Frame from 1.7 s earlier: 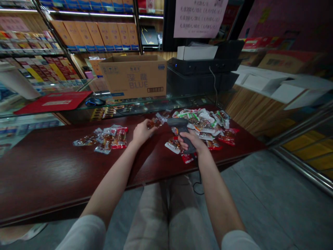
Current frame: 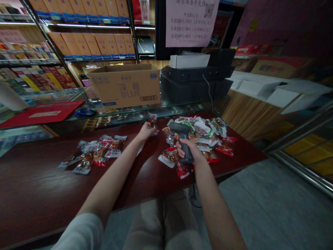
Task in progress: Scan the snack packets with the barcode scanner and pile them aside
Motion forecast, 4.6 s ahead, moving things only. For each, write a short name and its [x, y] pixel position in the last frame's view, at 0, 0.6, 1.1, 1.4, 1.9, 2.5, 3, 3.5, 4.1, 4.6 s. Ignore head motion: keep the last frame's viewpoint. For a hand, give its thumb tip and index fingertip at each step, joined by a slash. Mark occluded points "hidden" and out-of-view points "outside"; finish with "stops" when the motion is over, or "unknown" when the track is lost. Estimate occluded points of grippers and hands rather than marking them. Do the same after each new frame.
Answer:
dark gray barcode scanner: [183, 137] [174, 146] [174, 146] [178, 141] [194, 133] [200, 138] [199, 141] [194, 143] [177, 150] [182, 149]
clear brown snack packet: [152, 122] [138, 134] [141, 135] [134, 139] [124, 141] [122, 144] stops
orange-and-white snack packet: hidden hidden hidden hidden [169, 131] [171, 130] [169, 128] [153, 135] [150, 138] [149, 141]
left hand: [157, 129]/[152, 126] [138, 132]/[141, 129] [139, 133]/[143, 131] [134, 139]/[137, 137] [138, 148]/[134, 141] [173, 133]/[165, 130] [169, 132]/[164, 130] [149, 130]/[144, 131] [150, 131]/[146, 132] [149, 134]/[147, 131]
right hand: [179, 139]/[180, 140] [171, 151]/[167, 148] [170, 152]/[173, 153] [176, 147]/[174, 144] [190, 136]/[187, 136] [196, 142]/[194, 140] [194, 143]/[194, 143] [189, 147]/[187, 145] [172, 155]/[171, 151] [177, 153]/[179, 153]

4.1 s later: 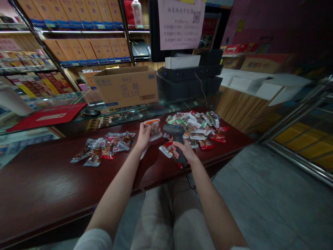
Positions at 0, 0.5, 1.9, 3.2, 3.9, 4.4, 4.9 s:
dark gray barcode scanner: [177, 138] [181, 137] [185, 129] [184, 133] [185, 133] [193, 128] [208, 124]
orange-and-white snack packet: [153, 129] [152, 133] [134, 146] stops
red snack packet: [170, 147] [170, 147] [164, 135] [155, 122] [157, 124] [129, 135] [130, 139]
left hand: [152, 125]/[148, 126] [151, 128]/[149, 126] [162, 134]/[160, 132] [158, 126]/[154, 119] [158, 128]/[157, 119] [134, 133]/[125, 129] [173, 130]/[171, 127]
right hand: [172, 142]/[172, 140] [177, 141]/[178, 141] [182, 130]/[183, 133] [183, 138]/[179, 136] [183, 137]/[182, 136] [192, 131]/[187, 129] [205, 127]/[202, 126]

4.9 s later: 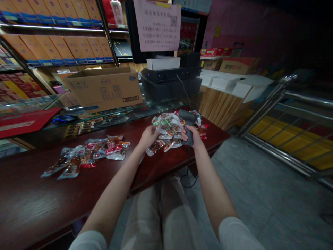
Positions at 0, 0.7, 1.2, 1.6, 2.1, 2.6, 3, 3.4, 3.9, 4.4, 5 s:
dark gray barcode scanner: [188, 123] [184, 127] [160, 130] [163, 132] [159, 137] [160, 137] [160, 136] [161, 136] [169, 132] [193, 121] [192, 122]
green-and-white snack packet: [157, 123] [152, 120] [126, 128] [126, 130] [125, 129] [130, 132] [133, 134] [135, 134] [126, 141] [128, 143] [128, 143]
left hand: [158, 131]/[156, 129] [156, 125]/[149, 121] [124, 125]/[130, 130] [123, 125]/[128, 128] [125, 124]/[125, 125] [128, 124]/[130, 128] [130, 125]/[132, 131] [132, 125]/[135, 133] [124, 134]/[122, 135] [157, 142]/[154, 133] [153, 141]/[152, 140]
right hand: [186, 126]/[184, 125] [180, 130]/[178, 128] [158, 134]/[156, 131] [161, 136]/[161, 135] [157, 141]/[155, 139] [158, 141]/[155, 138] [158, 141]/[156, 138] [158, 141]/[159, 140] [168, 136]/[165, 134] [189, 123]/[187, 123] [187, 126]/[186, 123]

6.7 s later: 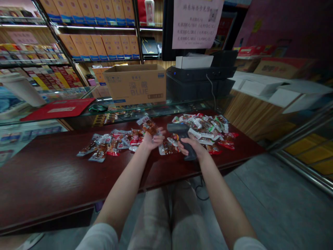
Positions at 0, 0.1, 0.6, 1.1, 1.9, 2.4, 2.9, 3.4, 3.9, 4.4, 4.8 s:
dark gray barcode scanner: [183, 136] [183, 136] [186, 138] [184, 138] [192, 133] [193, 134] [194, 134] [192, 134] [185, 139] stops
clear brown snack packet: [148, 126] [150, 126] [150, 127] [155, 129] [140, 127] [143, 134] [143, 132] hidden hidden hidden hidden
white-edged brown snack packet: [165, 149] [165, 149] [165, 149] [165, 149] [165, 149] [165, 149] [168, 145] [161, 129] [162, 132] [158, 137] [160, 133]
left hand: [159, 129]/[159, 130] [159, 130]/[158, 131] [158, 132]/[158, 132] [162, 135]/[161, 135] [146, 125]/[142, 125] [149, 139]/[146, 134] [167, 149]/[161, 141] [157, 135]/[156, 120] [162, 139]/[156, 127] [156, 133]/[152, 134] [159, 136]/[158, 128]
right hand: [181, 140]/[179, 138] [181, 140]/[177, 138] [183, 141]/[179, 140] [181, 142]/[179, 141] [191, 136]/[190, 138] [191, 136]/[189, 137] [191, 136]/[192, 139] [189, 138]/[187, 139] [182, 143]/[180, 141] stops

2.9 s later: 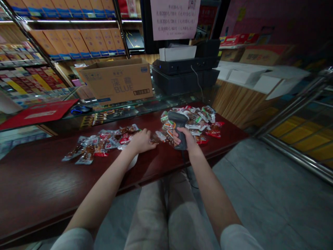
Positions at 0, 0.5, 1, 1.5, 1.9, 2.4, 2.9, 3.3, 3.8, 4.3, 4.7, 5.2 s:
dark gray barcode scanner: [180, 126] [177, 127] [171, 132] [173, 132] [172, 132] [171, 133] [175, 130] [180, 125] [181, 124] [182, 125] [178, 128] [178, 127]
white-edged brown snack packet: [153, 140] [144, 124] [147, 127] [143, 132] [145, 129] [144, 130] [133, 129] [125, 127] stops
orange-and-white snack packet: [163, 138] [163, 138] [163, 138] [163, 138] [163, 138] [163, 138] [163, 138] [163, 138] [163, 134] [153, 126] [148, 121] [151, 125]
left hand: [156, 144]/[150, 136] [145, 131]/[141, 116] [150, 134]/[143, 123] [143, 129]/[140, 130] [146, 132]/[145, 124] [147, 133]/[145, 124] [136, 131]/[133, 125] [138, 135]/[137, 131] [165, 140]/[162, 127] [152, 122]/[154, 129] [147, 118]/[152, 123] [153, 128]/[155, 123]
right hand: [176, 128]/[179, 132] [174, 130]/[174, 132] [168, 136]/[167, 135] [169, 135]/[167, 133] [169, 136]/[167, 135] [168, 137]/[169, 137] [172, 133]/[172, 132] [178, 129]/[177, 129] [179, 127]/[178, 127] [179, 127]/[180, 130] [175, 131]/[174, 131] [175, 131]/[175, 131]

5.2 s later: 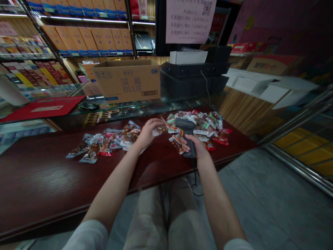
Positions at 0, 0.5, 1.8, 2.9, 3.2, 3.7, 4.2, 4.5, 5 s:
dark gray barcode scanner: [187, 132] [188, 132] [184, 134] [200, 133] [206, 138] [204, 136] [178, 132] stops
orange-and-white snack packet: [160, 128] [161, 129] [159, 128] [122, 129] stops
orange-and-white snack packet: [175, 142] [175, 142] [175, 142] [175, 142] [178, 138] [164, 126] [151, 125] [153, 126] [155, 129]
left hand: [161, 131]/[163, 125] [155, 131]/[161, 130] [155, 134]/[159, 133] [176, 137]/[170, 131] [183, 141]/[174, 137] [158, 121]/[154, 122] [149, 129]/[150, 121] stops
right hand: [185, 136]/[183, 135] [185, 136]/[181, 134] [180, 138]/[180, 138] [195, 136]/[194, 135] [202, 142]/[202, 142] [200, 140]/[198, 137] [176, 135]/[174, 134] [175, 137]/[173, 136] [177, 137]/[177, 136]

